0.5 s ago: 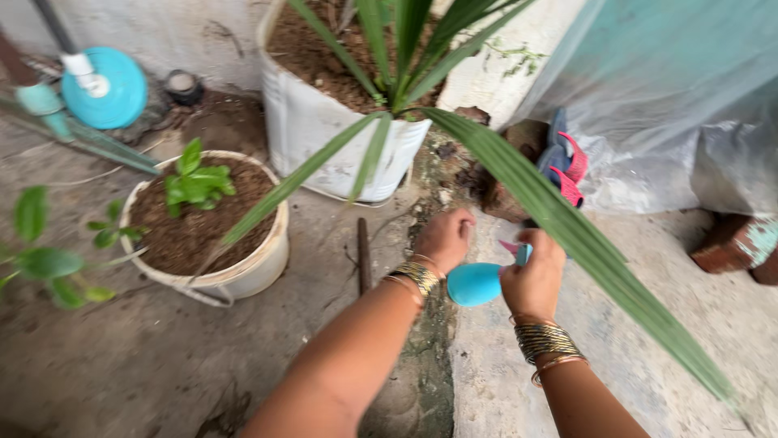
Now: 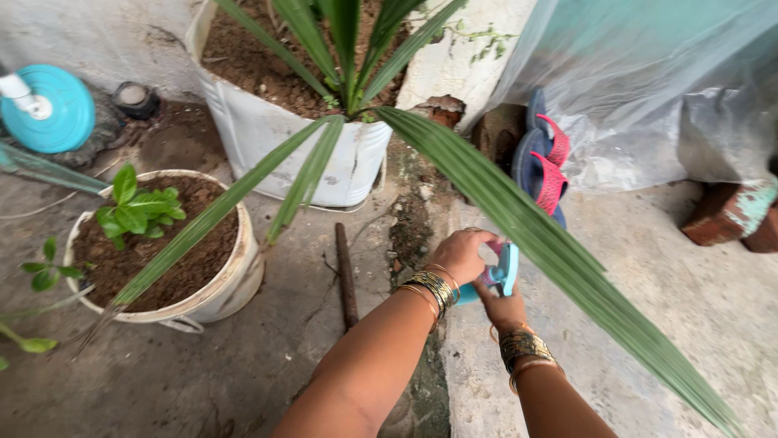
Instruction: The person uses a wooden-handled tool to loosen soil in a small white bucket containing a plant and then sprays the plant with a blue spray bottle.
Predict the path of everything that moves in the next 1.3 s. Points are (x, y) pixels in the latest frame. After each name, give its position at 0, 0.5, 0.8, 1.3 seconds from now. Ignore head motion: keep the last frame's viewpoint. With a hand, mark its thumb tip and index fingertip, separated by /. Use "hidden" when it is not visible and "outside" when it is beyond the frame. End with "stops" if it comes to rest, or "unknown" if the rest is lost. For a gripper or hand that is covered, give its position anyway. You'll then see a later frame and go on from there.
blue spray bottle: (481, 285) (457, 268) (424, 266) (362, 267)
left hand: (483, 261)/(495, 238) (451, 233)/(442, 194) (385, 201)/(397, 183) (181, 194)/(207, 182)
right hand: (475, 281)/(494, 268) (450, 233)/(458, 224) (410, 214)/(414, 197) (314, 220)/(308, 210)

